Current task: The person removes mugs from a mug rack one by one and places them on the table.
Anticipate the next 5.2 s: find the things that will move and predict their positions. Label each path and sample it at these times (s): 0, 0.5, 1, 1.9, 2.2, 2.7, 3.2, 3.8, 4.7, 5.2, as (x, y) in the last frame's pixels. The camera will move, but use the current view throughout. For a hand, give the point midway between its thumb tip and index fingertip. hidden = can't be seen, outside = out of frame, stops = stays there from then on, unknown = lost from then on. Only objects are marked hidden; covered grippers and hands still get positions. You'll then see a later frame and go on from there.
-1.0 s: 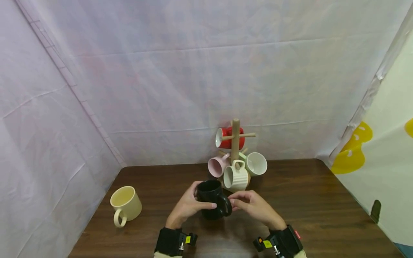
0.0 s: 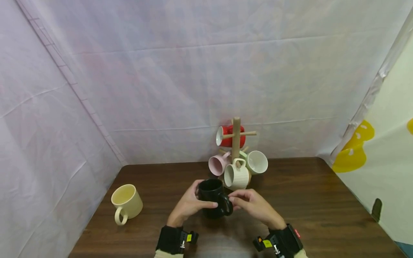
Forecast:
black mug: (214, 198) (213, 197) (210, 196) (209, 196) (209, 197) (209, 197) (211, 195) (207, 195) (195, 192) (185, 193)
left hand: (211, 191) (211, 191) (209, 190) (209, 190) (208, 190) (206, 191) (197, 189) (187, 187) (174, 181) (167, 180)
right hand: (226, 199) (224, 200) (222, 201) (220, 202) (220, 202) (220, 204) (220, 203) (214, 202) (197, 201) (188, 202)

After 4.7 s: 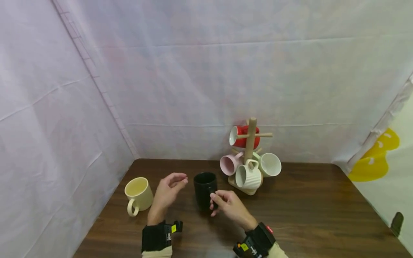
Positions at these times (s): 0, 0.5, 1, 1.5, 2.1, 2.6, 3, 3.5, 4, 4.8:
black mug: (206, 191) (195, 191) (185, 189) (178, 188) (172, 189) (168, 191) (169, 193) (170, 195) (171, 197) (176, 199)
left hand: (185, 178) (179, 176) (174, 175) (168, 177) (166, 177) (168, 179) (170, 178) (173, 180) (175, 180) (183, 181)
right hand: (208, 199) (199, 200) (187, 198) (179, 197) (172, 199) (168, 203) (168, 207) (168, 212) (171, 209) (197, 200)

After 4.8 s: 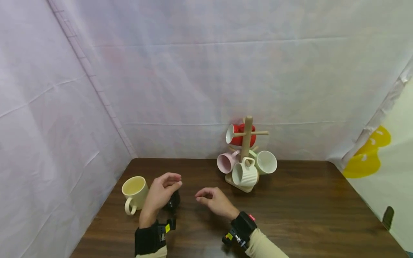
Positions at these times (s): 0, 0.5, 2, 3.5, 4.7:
left hand: (180, 179) (183, 180) (212, 181) (242, 165) (243, 168)
right hand: (194, 198) (205, 194) (247, 180) (256, 180) (253, 185)

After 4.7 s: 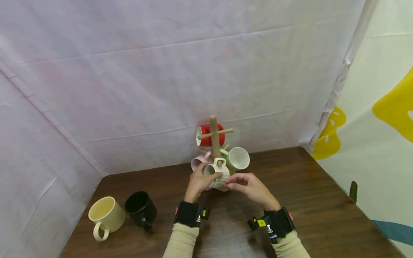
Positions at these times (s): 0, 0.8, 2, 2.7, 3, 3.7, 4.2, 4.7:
white ribbed mug: (217, 175) (213, 179) (199, 192) (201, 199) (203, 200) (205, 202) (205, 203) (207, 205)
left hand: (215, 168) (212, 173) (199, 185) (201, 191) (203, 193) (206, 196) (206, 197) (208, 200)
right hand: (225, 184) (225, 183) (223, 185) (221, 186) (219, 188) (218, 190) (216, 192) (214, 197)

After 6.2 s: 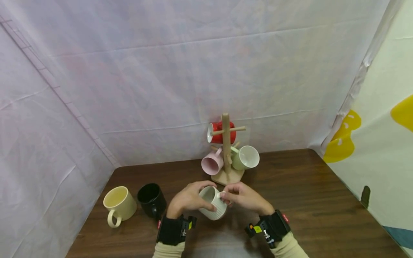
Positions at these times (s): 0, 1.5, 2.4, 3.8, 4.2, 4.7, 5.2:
white ribbed mug: (213, 203) (207, 198) (206, 196) (198, 194) (196, 193) (191, 193) (188, 193)
left hand: (215, 198) (204, 192) (195, 188) (188, 186) (185, 186) (179, 184) (180, 183)
right hand: (220, 198) (216, 193) (215, 192) (206, 191) (202, 191) (197, 192) (194, 193)

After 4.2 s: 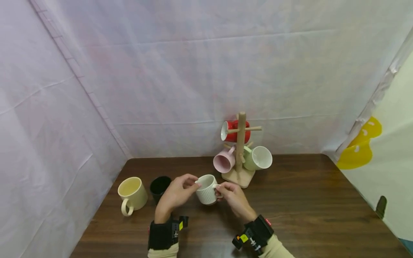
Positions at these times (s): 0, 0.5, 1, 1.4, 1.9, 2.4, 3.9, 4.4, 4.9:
white ribbed mug: (207, 189) (202, 190) (199, 189) (198, 189) (196, 190) (196, 191) (196, 196) stops
right hand: (214, 188) (209, 189) (205, 189) (203, 189) (201, 190) (199, 195) (198, 205) (199, 204) (206, 200)

